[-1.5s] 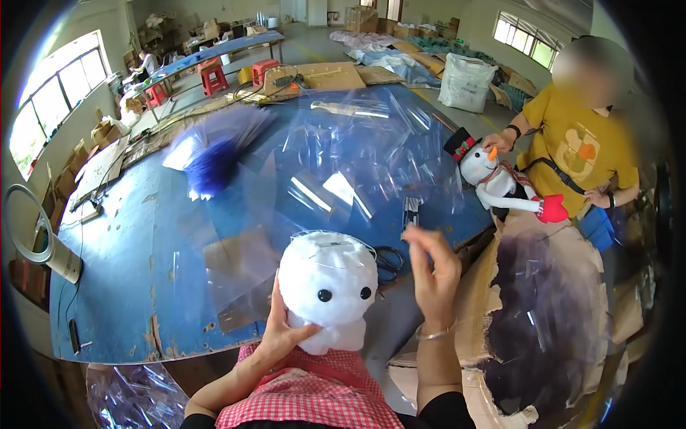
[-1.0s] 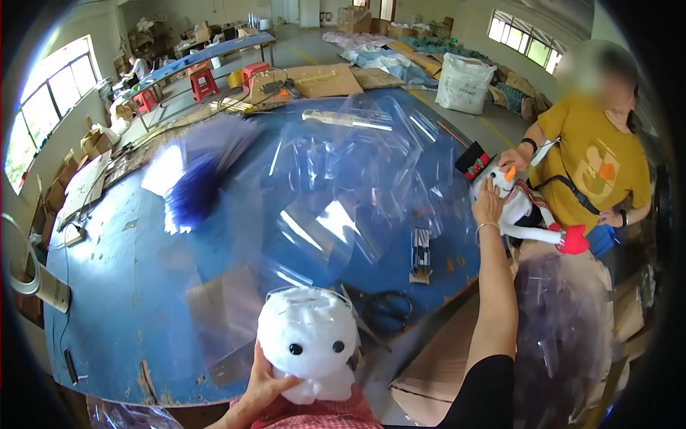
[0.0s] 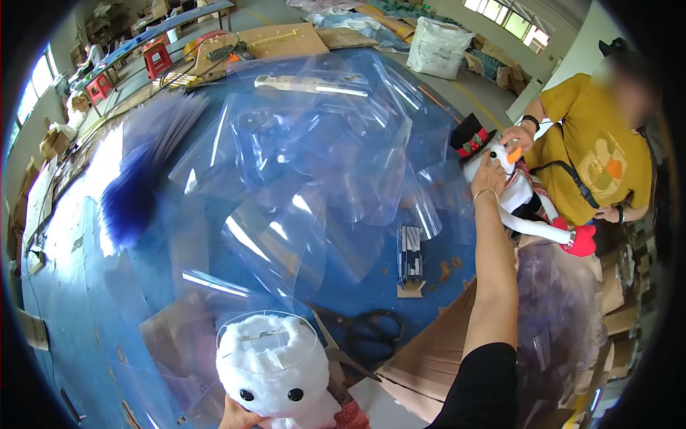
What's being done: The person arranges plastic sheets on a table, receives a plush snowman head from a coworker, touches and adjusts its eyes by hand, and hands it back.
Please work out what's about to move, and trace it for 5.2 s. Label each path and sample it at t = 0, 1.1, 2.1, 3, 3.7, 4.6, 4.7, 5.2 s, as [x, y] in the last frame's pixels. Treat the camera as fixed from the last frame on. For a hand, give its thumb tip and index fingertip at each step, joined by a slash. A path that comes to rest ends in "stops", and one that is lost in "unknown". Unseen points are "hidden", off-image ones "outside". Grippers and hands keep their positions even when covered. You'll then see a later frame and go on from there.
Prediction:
white plush snowman head with black eyes: hidden hidden hidden [311, 422] outside [479, 343] [491, 334] [495, 341]
right hand: [486, 167]/[491, 151] [467, 171]/[487, 151] [485, 179]/[490, 162] outside/[337, 412] outside/[341, 419] [471, 381]/[473, 351] [482, 373]/[486, 344] [493, 376]/[496, 350]

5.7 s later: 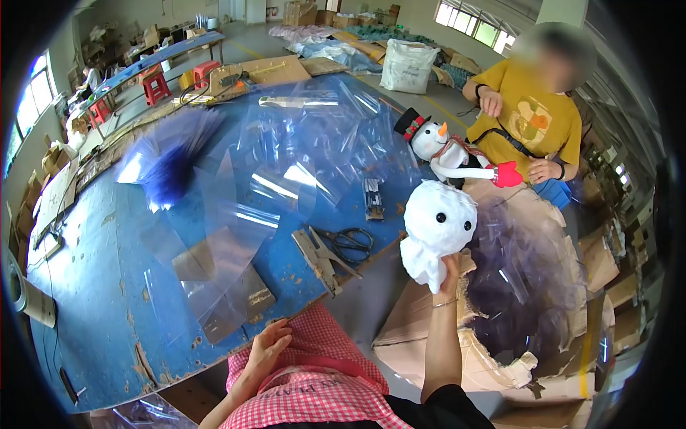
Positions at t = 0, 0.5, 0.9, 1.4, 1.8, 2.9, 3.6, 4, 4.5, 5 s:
white plush snowman head with black eyes: [438, 227] [422, 235] [424, 238] [320, 283] [297, 300] [297, 305] [303, 301] [303, 301] [301, 301] [296, 298]
left hand: [288, 338]/[284, 321] [293, 334]/[288, 314] [291, 335]/[286, 316] [312, 324]/[299, 289] [298, 336]/[293, 307] [304, 340]/[300, 310] [308, 341]/[277, 299] [306, 343]/[277, 302] [305, 342]/[275, 301] [298, 338]/[270, 297]
right hand: [445, 256]/[441, 240] [432, 264]/[420, 247] [434, 265]/[423, 250] [345, 309]/[333, 292] [330, 321]/[328, 305] [324, 313]/[333, 308] [308, 321]/[317, 311] [309, 323]/[319, 314] [312, 322]/[321, 307] [332, 306]/[337, 289]

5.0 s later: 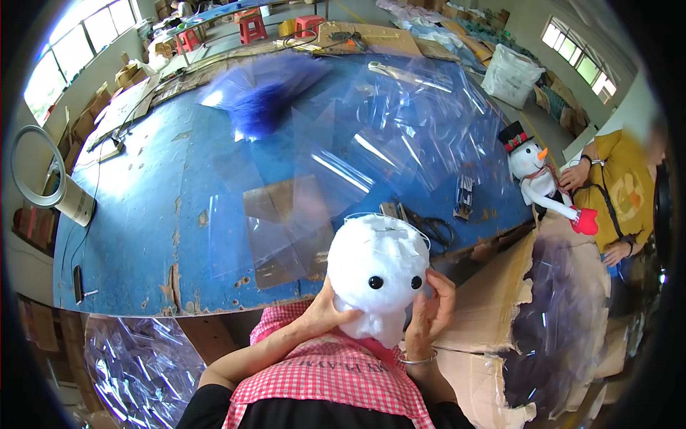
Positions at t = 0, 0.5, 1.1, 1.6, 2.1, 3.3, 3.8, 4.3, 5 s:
white plush snowman head with black eyes: [378, 272] [381, 279] [379, 281] [378, 281] [372, 282] [376, 287] [376, 291] [374, 292] [376, 299]
right hand: [419, 293]/[429, 277] [397, 294]/[404, 290] [399, 289]/[400, 285] [388, 293]/[388, 287] [389, 300]/[383, 289] [408, 295]/[403, 288] [405, 294]/[402, 288] [403, 293]/[402, 287] [408, 298]/[405, 291]

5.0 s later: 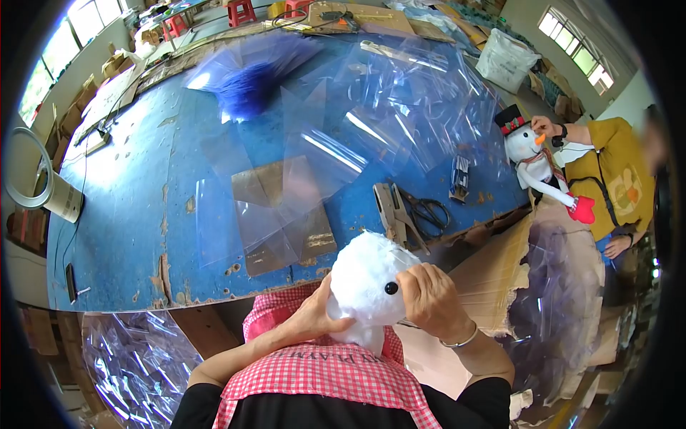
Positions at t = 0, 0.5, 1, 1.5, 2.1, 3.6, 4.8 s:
white plush snowman head with black eyes: [372, 285] [372, 288] [372, 293] [372, 291] [364, 276] [366, 264] [361, 263]
left hand: [353, 321]/[338, 269] [352, 322]/[340, 271] [354, 327]/[339, 276] [353, 324]/[338, 275] [346, 309]/[331, 262] [350, 302]/[329, 255] [342, 301]/[333, 260]
right hand: [406, 284]/[403, 278] [407, 289]/[402, 279] [405, 287]/[406, 283] [408, 289]/[403, 279] [448, 278]/[444, 282] [405, 290]/[431, 256] [405, 274]/[409, 273]

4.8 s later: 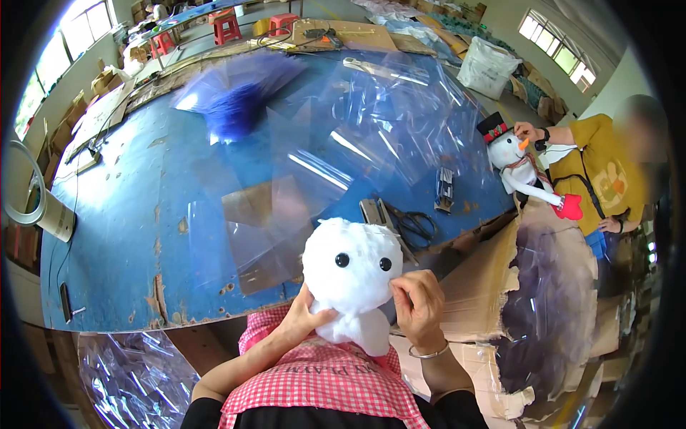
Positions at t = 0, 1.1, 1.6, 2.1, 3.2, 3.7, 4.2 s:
white plush snowman head with black eyes: [352, 277] [344, 262] [343, 265] [351, 273] [346, 267] [340, 258] [407, 253]
left hand: [335, 314]/[324, 276] [339, 298]/[317, 262] [333, 303]/[316, 267] [342, 311]/[320, 269] [341, 307]/[315, 265] [338, 300]/[309, 259] [381, 299]/[360, 235]
right hand: [393, 285]/[397, 283] [394, 267]/[392, 270] [398, 285]/[394, 286] [395, 275]/[399, 262] [387, 269]/[393, 262] [399, 269]/[403, 252] [392, 288]/[386, 265]

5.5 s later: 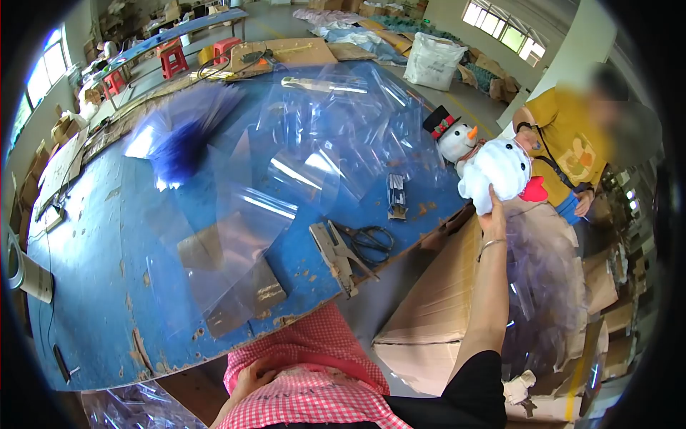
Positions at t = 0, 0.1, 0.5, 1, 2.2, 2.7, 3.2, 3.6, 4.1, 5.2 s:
white plush snowman head with black eyes: [497, 172] [498, 169] [570, 239] stops
left hand: [274, 374]/[267, 359] [274, 374]/[266, 359] [273, 372]/[266, 359] outside/[170, 417] unknown
right hand: [491, 184]/[485, 181] [491, 181]/[486, 178] [524, 180]/[515, 175] [420, 418]/[375, 391] unknown

